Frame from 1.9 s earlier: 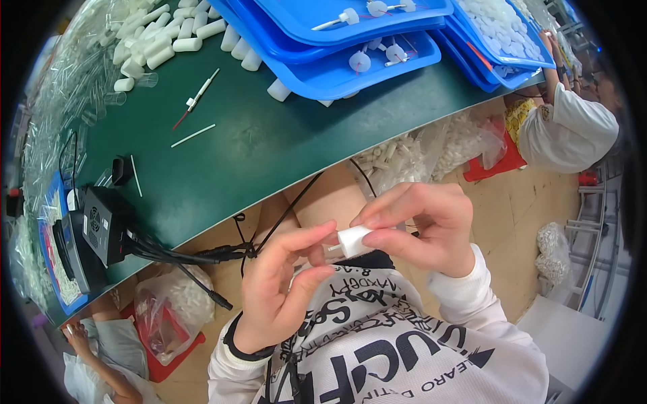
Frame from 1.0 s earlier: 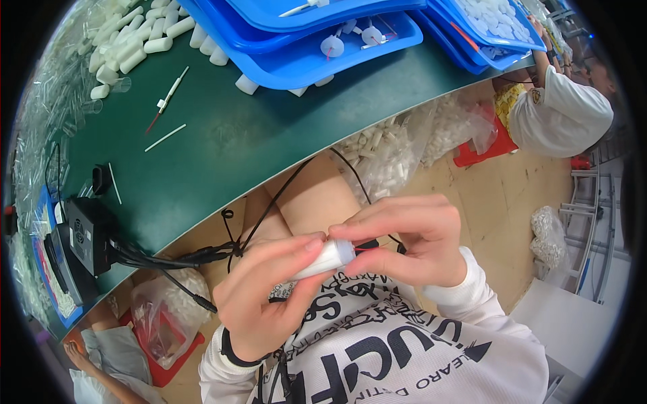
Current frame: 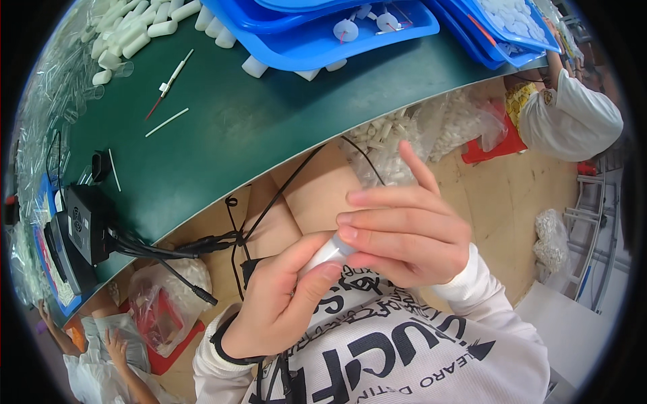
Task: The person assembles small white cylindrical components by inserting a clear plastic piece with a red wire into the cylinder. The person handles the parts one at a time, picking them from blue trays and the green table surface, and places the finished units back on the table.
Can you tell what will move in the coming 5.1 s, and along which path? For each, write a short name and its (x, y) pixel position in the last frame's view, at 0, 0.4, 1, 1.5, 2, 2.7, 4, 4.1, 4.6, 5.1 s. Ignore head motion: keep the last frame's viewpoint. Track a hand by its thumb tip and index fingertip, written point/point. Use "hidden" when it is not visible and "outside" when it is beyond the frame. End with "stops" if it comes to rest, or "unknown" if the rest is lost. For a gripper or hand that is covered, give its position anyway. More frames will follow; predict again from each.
white cylinder with wired cap: (326, 256) (323, 256) (289, 198) (300, 196) (300, 209) (293, 206) (290, 211) (308, 213) (326, 226) (362, 175)
clear plastic tube: (319, 261) (319, 259) (292, 203) (302, 199) (302, 211) (294, 207) (287, 214) (304, 215) (321, 228) (360, 176)
left hand: (330, 268)/(341, 243) (329, 265)/(338, 247) (277, 192)/(299, 178) (277, 190)/(318, 189) (276, 195)/(316, 202) (271, 194)/(301, 197) (300, 219)/(279, 200) (308, 220)/(292, 203) (314, 236)/(291, 230) (331, 259)/(316, 218)
right hand: (352, 254)/(351, 232) (351, 259)/(355, 238) (318, 214)/(316, 211) (300, 213)/(301, 219) (289, 224)/(296, 208) (286, 217)/(275, 236) (353, 196)/(326, 193) (332, 207)/(318, 195) (341, 232)/(335, 190) (380, 167)/(365, 161)

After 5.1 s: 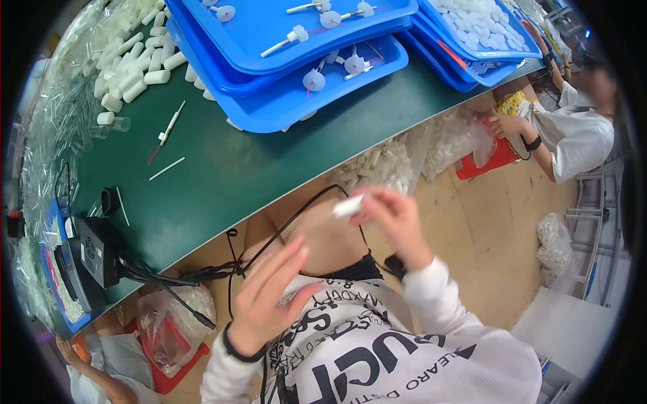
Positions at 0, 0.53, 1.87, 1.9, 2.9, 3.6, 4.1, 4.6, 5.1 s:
white cylinder: hidden hidden (142, 211) (153, 242) (208, 249) (232, 249) (223, 227) (245, 258) (265, 262)
clear plastic tube: hidden hidden hidden hidden (187, 273) (202, 272) (197, 262) (209, 274) (223, 289)
translucent cap with rod and red wire: hidden hidden hidden hidden outside (258, 39) stops
translucent cap with rod and red wire: hidden hidden hidden hidden hidden outside outside (327, 247) (342, 251)
left hand: (319, 285)/(303, 250) (120, 161)/(119, 130) (142, 222)/(124, 181) (172, 272)/(144, 226) (214, 261)/(204, 238) (237, 262)/(227, 236) (209, 235)/(220, 214) (260, 280)/(231, 241) (271, 269)/(254, 259)
right hand: (366, 200)/(353, 194) (388, 155)/(394, 140) outside outside outside outside outside (354, 258)/(324, 235) (365, 259)/(334, 236)

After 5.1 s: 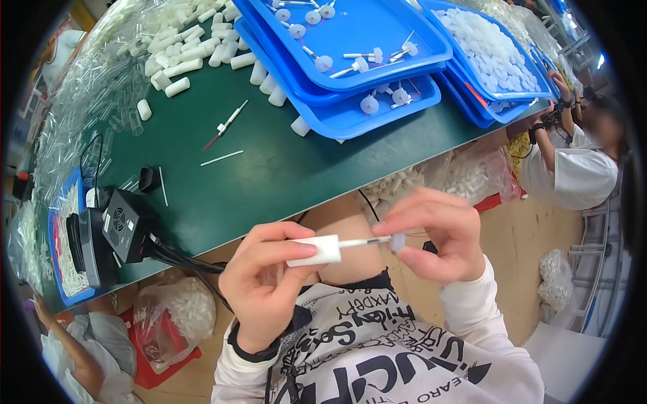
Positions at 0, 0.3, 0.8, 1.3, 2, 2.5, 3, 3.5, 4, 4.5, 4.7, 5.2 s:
white cylinder: (314, 250) (307, 251) (311, 252) (325, 253) (326, 261) (323, 265) (324, 271) (338, 259) (351, 249) (349, 255) (346, 260) (344, 262)
clear plastic tube: (271, 274) (270, 270) (271, 263) (285, 269) (284, 282) (286, 295) (283, 289) (300, 279) (308, 268) (307, 267) (315, 274) (322, 271)
translucent cap with rod and red wire: (386, 240) (373, 236) (374, 239) (359, 249) (358, 248) (345, 252) (346, 268) (359, 249) (378, 240) (375, 246) (367, 249) (370, 254)
left hand: (317, 259)/(308, 246) (317, 260)/(298, 239) (319, 271)/(285, 245) (332, 265)/(309, 251) (330, 275)/(312, 251) (328, 275)/(309, 260) (325, 277)/(311, 264) (337, 274)/(319, 248) (319, 277)/(315, 239) (322, 277)/(320, 245) (334, 279)/(336, 255) (340, 279)/(325, 252)
right hand: (403, 250)/(383, 226) (385, 244)/(372, 222) (383, 245)/(382, 226) (371, 254)/(361, 235) (373, 255)/(372, 233) (353, 268)/(355, 247) (353, 280)/(356, 259) (352, 265)/(348, 231) (367, 254)/(365, 227) (363, 259)/(359, 239) (362, 265)/(355, 245) (349, 291)/(376, 241)

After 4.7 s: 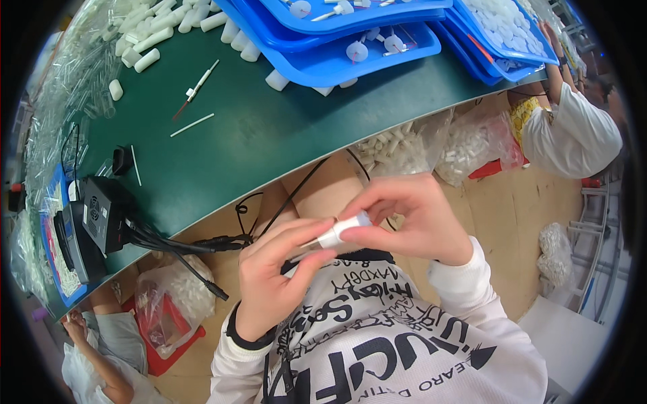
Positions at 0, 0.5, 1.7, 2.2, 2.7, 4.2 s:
white cylinder: (338, 233) (335, 236) (323, 250) (325, 263) (319, 228) (303, 210)
clear plastic tube: (303, 249) (310, 247) (317, 255) (321, 266) (322, 235) (305, 213)
translucent cap with rod and red wire: (362, 220) (365, 226) (334, 239) (339, 254) (313, 213) (294, 195)
left hand: (325, 255)/(326, 227) (331, 256)/(311, 226) (315, 260)/(323, 232) (331, 267)/(341, 246) (313, 221)/(330, 217) (285, 205)/(311, 197)
right hand: (356, 239)/(348, 215) (342, 269)/(371, 211) (367, 251)/(386, 206) (352, 265)/(345, 245) (333, 226)/(326, 194) (297, 220)/(297, 236)

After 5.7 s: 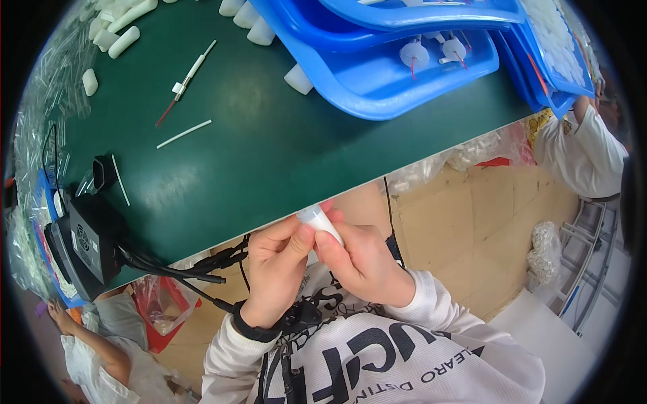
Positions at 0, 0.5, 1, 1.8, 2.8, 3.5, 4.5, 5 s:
white cylinder: (323, 226) (330, 255) (347, 237) hidden hidden hidden hidden hidden
clear plastic tube: (326, 229) (327, 257) (345, 238) hidden hidden hidden hidden hidden
translucent cap with rod and red wire: (309, 212) (351, 245) (373, 232) hidden hidden hidden hidden hidden
white cylinder: (90, 82) (90, 82) (90, 82) (90, 82) hidden (348, 289) (360, 257) (370, 268)
clear plastic tube: hidden hidden hidden hidden hidden (271, 301) (292, 271) (308, 282)
translucent cap with rod and red wire: hidden hidden hidden hidden hidden (542, 324) (447, 244) (402, 253)
left hand: (303, 225)/(324, 207) (343, 256)/(320, 227) (341, 251)/(321, 239) (75, 77)/(68, 90) unknown
right hand: (319, 241)/(316, 238) (350, 270)/(351, 227) (366, 246)/(370, 224) (407, 114)/(422, 103) outside (544, 335)/(571, 276) (452, 257)/(459, 218) (402, 264)/(407, 231)

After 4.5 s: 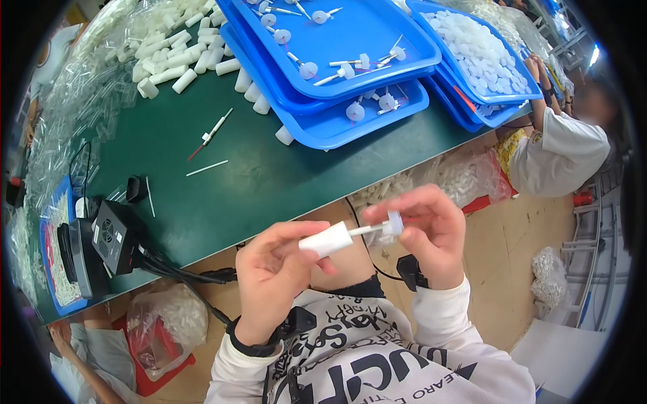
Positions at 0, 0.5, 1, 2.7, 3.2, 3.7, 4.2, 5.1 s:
white cylinder: (326, 241) (336, 253) (356, 247) (325, 289) (318, 285) (316, 292) (328, 289) (328, 289)
clear plastic tube: (278, 259) (291, 272) (295, 260) (317, 292) (313, 290) (311, 296) (322, 292) (322, 292)
translucent cap with rod and red wire: (389, 225) (362, 246) (387, 243) (335, 285) (331, 271) (332, 281) (344, 281) (350, 282)
left hand: (315, 252)/(317, 222) (340, 269)/(332, 236) (317, 271)/(303, 236) (321, 294)/(317, 283) (320, 288)/(333, 271) (330, 297)/(325, 267) (330, 295)/(328, 269) (333, 299)/(324, 278)
right hand: (397, 236)/(392, 203) (366, 259)/(361, 227) (357, 261)/(359, 232) (341, 289)/(341, 272) (335, 293)/(338, 266) (347, 294)/(341, 277) (342, 292)/(346, 266) (342, 298)/(347, 266)

